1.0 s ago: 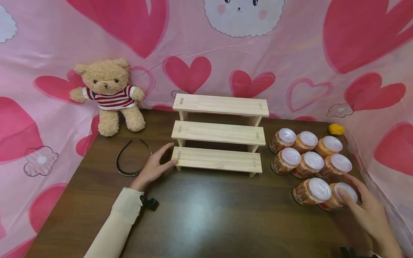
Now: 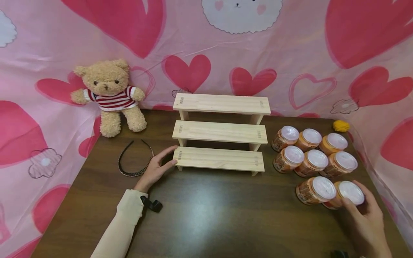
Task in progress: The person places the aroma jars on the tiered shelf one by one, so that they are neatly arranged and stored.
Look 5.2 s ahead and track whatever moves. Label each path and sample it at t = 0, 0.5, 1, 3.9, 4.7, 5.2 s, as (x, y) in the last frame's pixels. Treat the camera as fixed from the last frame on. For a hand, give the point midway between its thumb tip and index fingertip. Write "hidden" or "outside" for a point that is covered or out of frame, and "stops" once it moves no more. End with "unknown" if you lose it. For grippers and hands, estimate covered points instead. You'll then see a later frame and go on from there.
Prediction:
orange aroma jar with white lid: (344, 195) (344, 195) (343, 195) hidden (352, 141) (327, 128)

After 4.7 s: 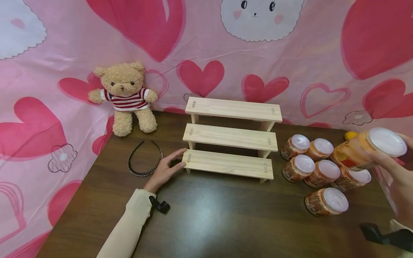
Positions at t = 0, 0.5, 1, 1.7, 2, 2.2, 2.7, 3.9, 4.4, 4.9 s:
orange aroma jar with white lid: (367, 150) (340, 137) (321, 126) (298, 115) (286, 112) (278, 110) (261, 108) (229, 98) (222, 97) (218, 95)
right hand: (381, 142) (355, 128) (333, 118) (308, 105) (295, 101) (287, 98) (266, 95) (231, 84) (223, 84) (218, 81)

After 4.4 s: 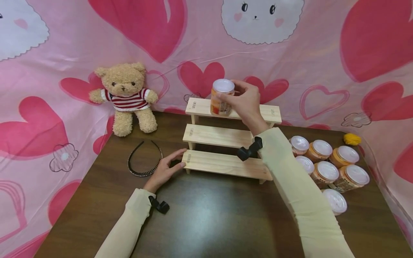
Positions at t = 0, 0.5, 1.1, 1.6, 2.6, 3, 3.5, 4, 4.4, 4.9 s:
right hand: (223, 84) (218, 82) (219, 83) (233, 89) (283, 125) (311, 138) (328, 155) (344, 174) (344, 183) (336, 190)

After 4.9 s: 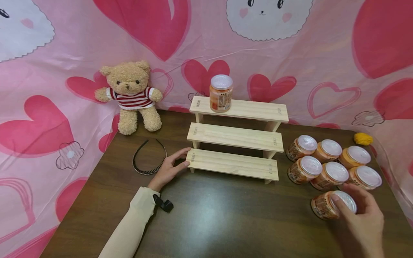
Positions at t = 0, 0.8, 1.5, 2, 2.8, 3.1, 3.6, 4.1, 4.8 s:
orange aroma jar with white lid: (333, 205) (334, 206) (331, 205) (330, 205) (336, 200) (338, 195) (328, 181) (316, 170) (300, 152)
right hand: (344, 192) (344, 204) (345, 207) (347, 206) (354, 201) (356, 196) (347, 180) (335, 164) (313, 142)

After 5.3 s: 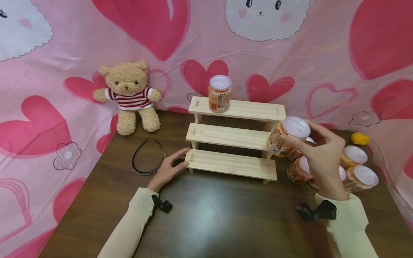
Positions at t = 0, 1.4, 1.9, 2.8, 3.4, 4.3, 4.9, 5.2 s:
orange aroma jar with white lid: (288, 137) (263, 107) (256, 100) (249, 97) stops
right hand: (296, 127) (266, 93) (258, 87) (250, 83) (253, 85) (276, 99) (301, 122) (315, 132)

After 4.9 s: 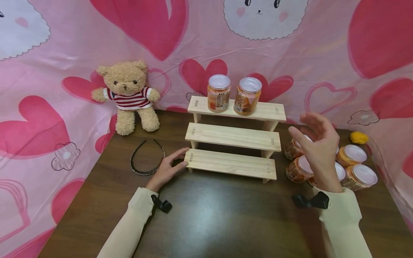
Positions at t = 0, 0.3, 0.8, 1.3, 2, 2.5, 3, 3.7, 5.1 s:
right hand: (300, 121) (315, 131) (339, 145) (357, 152) (382, 161) (371, 172) (364, 176) (363, 175) unknown

